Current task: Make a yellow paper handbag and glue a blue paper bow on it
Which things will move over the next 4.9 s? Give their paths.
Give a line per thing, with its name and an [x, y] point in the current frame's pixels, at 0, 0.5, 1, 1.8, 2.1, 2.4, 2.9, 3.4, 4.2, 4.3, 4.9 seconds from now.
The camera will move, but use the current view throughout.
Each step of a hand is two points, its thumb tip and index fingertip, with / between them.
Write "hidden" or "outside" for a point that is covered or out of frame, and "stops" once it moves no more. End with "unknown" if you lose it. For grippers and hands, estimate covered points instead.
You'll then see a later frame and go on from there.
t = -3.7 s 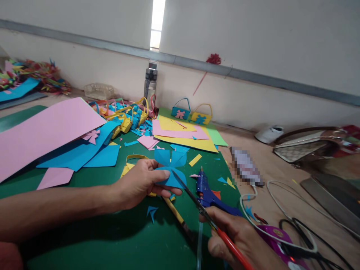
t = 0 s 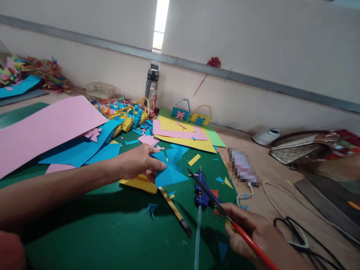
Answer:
blue paper bow cutout: [168, 167] [167, 157] [168, 159] [173, 172] [171, 164] [168, 160] [168, 160] [167, 159] stops
scissors with red and yellow handles: [227, 218] [215, 219] [200, 221] [201, 212] [197, 212] [196, 215] [195, 217] [192, 218] [187, 212] stops
left hand: [166, 168]/[160, 166] [172, 157]/[168, 157] [174, 159]/[167, 159] [177, 175]/[169, 175] [174, 169]/[165, 170] [172, 165]/[162, 166] [172, 165]/[163, 167] [170, 163]/[163, 166] [169, 161]/[162, 166] stops

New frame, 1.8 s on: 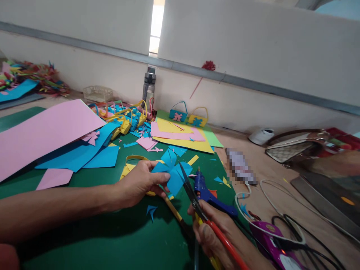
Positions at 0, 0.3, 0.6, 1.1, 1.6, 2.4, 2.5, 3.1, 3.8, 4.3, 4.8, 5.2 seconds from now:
blue paper bow cutout: [172, 173] [169, 165] [166, 161] [166, 161] [165, 160] stops
scissors with red and yellow handles: [200, 211] [196, 212] [195, 215] [194, 217] [191, 218] [186, 212] [185, 212] stops
left hand: [175, 176]/[168, 176] [172, 170]/[163, 171] [170, 166]/[160, 167] [170, 166]/[162, 169] [168, 164]/[162, 167] stops
right hand: [197, 222]/[187, 216] [199, 228]/[193, 229] [195, 235]/[192, 234] [191, 231]/[190, 231] [190, 235]/[182, 232] [183, 221]/[174, 221] [183, 219]/[173, 220] [179, 216]/[176, 222] [178, 215]/[180, 222] [178, 213]/[177, 218] [179, 213]/[180, 220] [179, 212]/[181, 221]

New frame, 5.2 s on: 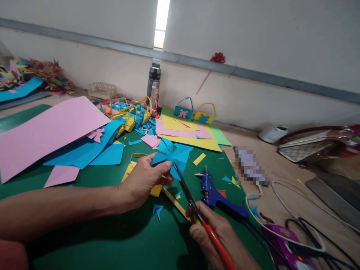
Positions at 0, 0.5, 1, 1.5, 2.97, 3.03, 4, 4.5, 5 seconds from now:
blue paper bow cutout: [172, 157] [172, 158] [173, 161] [173, 162] [174, 163] [174, 163] [178, 162] [182, 179] [181, 179]
scissors with red and yellow handles: [195, 211] [196, 212] [198, 216] [198, 216] [199, 217] [199, 217] [217, 233] [228, 242] [222, 233]
left hand: [177, 161]/[168, 167] [177, 162]/[170, 167] [177, 166]/[171, 170] [178, 166]/[171, 171] [179, 167]/[173, 173] [179, 166]/[174, 173] [181, 164]/[177, 163] [184, 184]/[176, 184] [181, 183]/[179, 185]
right hand: [189, 216]/[190, 224] [191, 225]/[191, 226] [194, 228]/[189, 228] [194, 224]/[189, 228] stops

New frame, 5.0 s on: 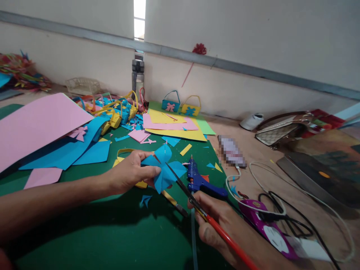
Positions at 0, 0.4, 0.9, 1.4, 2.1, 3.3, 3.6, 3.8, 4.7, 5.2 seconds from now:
scissors with red and yellow handles: [200, 210] [198, 208] [198, 208] [198, 208] [199, 208] [199, 208] [199, 208] [199, 207] [206, 215] [200, 212]
left hand: [164, 171]/[162, 172] [163, 171]/[159, 173] [164, 172]/[160, 175] [164, 172]/[160, 175] [163, 173]/[161, 175] [164, 174]/[160, 174] [164, 174]/[160, 175] [164, 174]/[160, 175] [167, 165]/[162, 169] [170, 167]/[163, 171]
right hand: [188, 228]/[194, 219] [188, 226]/[193, 219] [189, 227]/[194, 220] [189, 225]/[194, 219] [189, 227]/[194, 219] [193, 231]/[193, 220] [192, 234]/[193, 221] [194, 234]/[193, 221] [197, 216]/[198, 222] [194, 246]/[193, 221]

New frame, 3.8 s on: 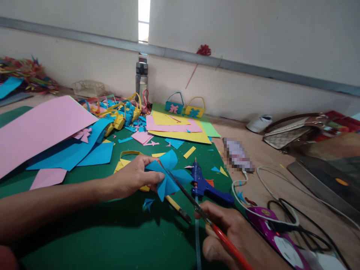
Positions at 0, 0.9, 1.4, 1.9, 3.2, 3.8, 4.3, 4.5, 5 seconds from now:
scissors with red and yellow handles: [204, 214] [211, 223] [205, 220] stops
left hand: [167, 178]/[163, 179] [170, 169]/[165, 173] [173, 171]/[166, 175] [171, 172]/[163, 176] stops
right hand: [198, 244]/[197, 229] [201, 224]/[202, 230] [199, 257]/[197, 229] [200, 254]/[200, 230] [192, 240]/[201, 233] [197, 238]/[199, 230] [199, 236]/[198, 229] [199, 237]/[199, 231] [194, 238]/[201, 235]

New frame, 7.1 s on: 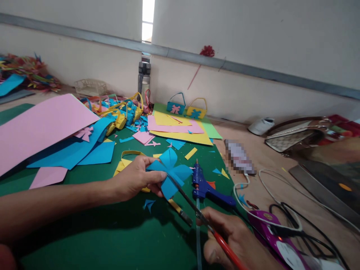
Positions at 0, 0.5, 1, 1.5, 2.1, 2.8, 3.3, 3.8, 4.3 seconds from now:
blue paper bow cutout: [169, 171] [170, 173] [170, 174] [170, 174] [157, 142] [164, 170] [183, 209] [175, 204] [173, 204]
scissors with red and yellow handles: [205, 223] [206, 225] [206, 226] [206, 225] [206, 177] [172, 173] [167, 165] stops
left hand: [174, 174]/[165, 178] [172, 178]/[169, 178] [172, 178]/[168, 180] [173, 178]/[168, 178] [161, 146]/[156, 149] [168, 176]/[161, 177] [184, 214]/[178, 217] [176, 207]/[178, 202] [176, 207]/[175, 205]
right hand: [204, 247]/[198, 234] [201, 249]/[202, 239] [205, 256]/[204, 241] [204, 250]/[203, 238] [199, 186]/[200, 176] [171, 160]/[170, 165] [192, 201]/[191, 200] [183, 196]/[185, 199] [190, 203]/[183, 202]

